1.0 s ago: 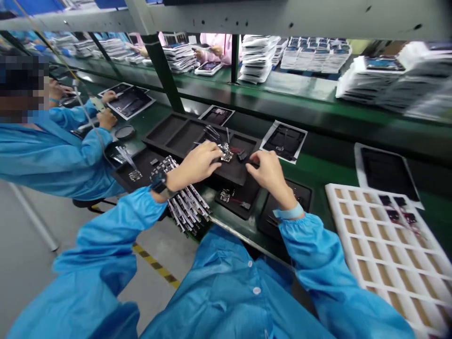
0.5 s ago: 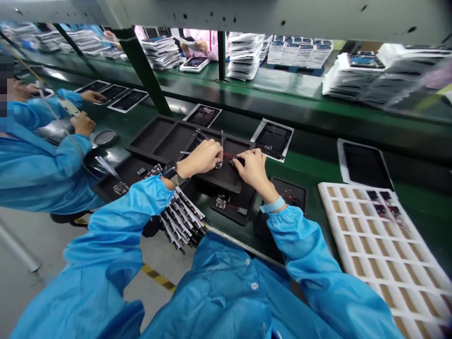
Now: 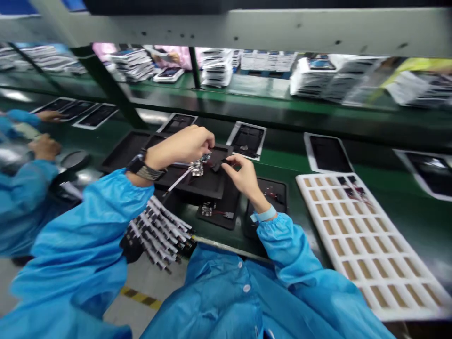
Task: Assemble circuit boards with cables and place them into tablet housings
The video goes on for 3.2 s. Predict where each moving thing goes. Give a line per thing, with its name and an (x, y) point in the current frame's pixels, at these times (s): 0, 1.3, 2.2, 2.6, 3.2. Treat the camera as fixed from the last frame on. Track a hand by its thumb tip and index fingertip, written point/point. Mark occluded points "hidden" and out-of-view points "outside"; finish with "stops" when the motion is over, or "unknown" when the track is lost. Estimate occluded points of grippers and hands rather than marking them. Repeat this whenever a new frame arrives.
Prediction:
small circuit board with cable and speaker: (206, 157) (329, 160) (303, 160) stops
left hand: (204, 151)/(209, 154) (317, 142)/(318, 144) (198, 160)/(202, 162) (194, 156)/(200, 157) (198, 165)/(197, 162)
right hand: (224, 164)/(225, 163) (303, 249)/(299, 245) (215, 167)/(213, 167) (211, 158)/(212, 159) (207, 153)/(211, 159)

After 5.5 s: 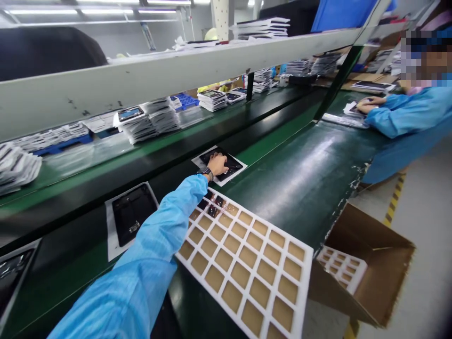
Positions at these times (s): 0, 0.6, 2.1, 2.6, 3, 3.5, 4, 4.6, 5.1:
right hand: (187, 321)/(179, 312) outside outside outside outside unknown

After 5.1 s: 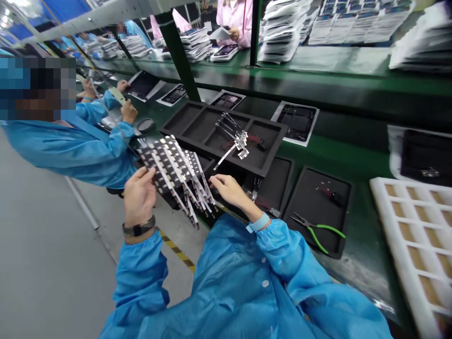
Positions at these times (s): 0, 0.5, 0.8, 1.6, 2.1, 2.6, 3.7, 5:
large circuit board panel with ribbon cables: (162, 162) (256, 138) (438, 282) (322, 221) (351, 239) (315, 208) (294, 209) (294, 211)
second circuit board panel with ribbon cables: (186, 168) (186, 168) (186, 168) (186, 168) (186, 168) (186, 168) (177, 162) (183, 170)
left hand: (157, 168)/(151, 167) (250, 177)/(248, 166) (392, 258)/(421, 280) (246, 211)/(246, 198) (243, 216)/(239, 195) (169, 176)/(162, 170) (164, 165)/(163, 158) unknown
right hand: (210, 178)/(211, 189) (405, 249)/(338, 262) outside/(385, 241) (336, 215)/(330, 212) (364, 233)/(363, 229) (327, 206)/(325, 201) (304, 203)/(303, 200) (305, 203)/(302, 200)

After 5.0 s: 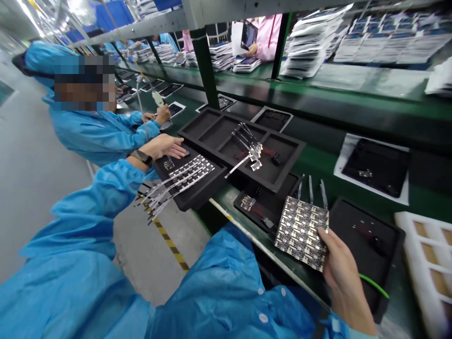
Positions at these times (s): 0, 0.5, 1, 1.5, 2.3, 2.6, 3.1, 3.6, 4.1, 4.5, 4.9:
large circuit board panel with ribbon cables: (302, 233) (302, 234) (311, 239) (324, 229) (307, 201) (305, 198) (304, 201) (305, 201) (304, 204) (300, 200) (297, 190)
narrow circuit board strip with cables: hidden hidden hidden hidden hidden hidden hidden hidden hidden (316, 216) (291, 234)
right hand: (316, 227)/(312, 222) (319, 229)/(312, 222) (328, 236)/(317, 229) (344, 230)/(336, 223) (331, 207)/(320, 215) (332, 202)/(318, 214) (331, 202)/(317, 213) (332, 200)/(315, 203) (326, 206)/(315, 219) (330, 207)/(313, 215) (299, 217)/(293, 223)

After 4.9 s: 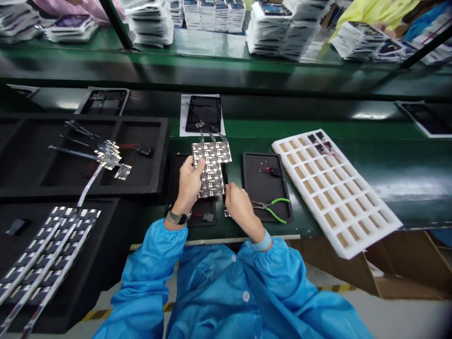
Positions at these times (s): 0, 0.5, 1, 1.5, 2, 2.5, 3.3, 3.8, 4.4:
large circuit board panel with ribbon cables: (210, 169) (219, 174) (221, 183) (221, 187) (219, 188) (218, 189) (208, 179) (214, 183) (215, 180)
narrow circuit board strip with cables: hidden hidden hidden hidden hidden (237, 173) (229, 196) hidden hidden
left hand: (207, 157)/(206, 158) (216, 163)/(215, 160) (217, 163)/(210, 159) (219, 164)/(214, 169) (218, 165)/(215, 169) (218, 167)/(215, 173) (201, 156)/(200, 160) (209, 158)/(208, 163) (208, 160)/(209, 170)
right hand: (227, 187)/(226, 194) (254, 155)/(240, 168) (238, 154)/(234, 168) (234, 154)/(236, 169) (235, 156)/(234, 171) (235, 166)/(235, 175) (227, 192)/(228, 198) (228, 182)/(227, 194) (225, 172)/(228, 186)

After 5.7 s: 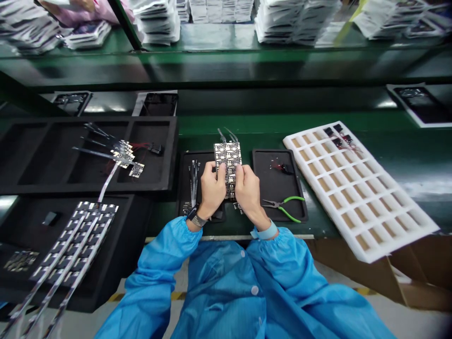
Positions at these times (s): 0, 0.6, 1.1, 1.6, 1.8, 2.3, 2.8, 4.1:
large circuit board panel with ribbon cables: (228, 168) (230, 168) (232, 169) (222, 159) (239, 163) (287, 186) (282, 183) (237, 172)
left hand: (226, 163)/(222, 167) (225, 160)/(223, 170) (228, 165)/(224, 173) (219, 159)/(215, 169) (234, 174)/(230, 179) (277, 201)/(273, 204) (277, 196)/(277, 188) (231, 155)/(231, 164)
right hand: (238, 165)/(239, 178) (238, 162)/(233, 172) (241, 167)/(241, 181) (236, 188)/(238, 192) (248, 181)/(245, 187) (287, 176)/(278, 183) (287, 173)/(277, 184) (244, 152)/(242, 167)

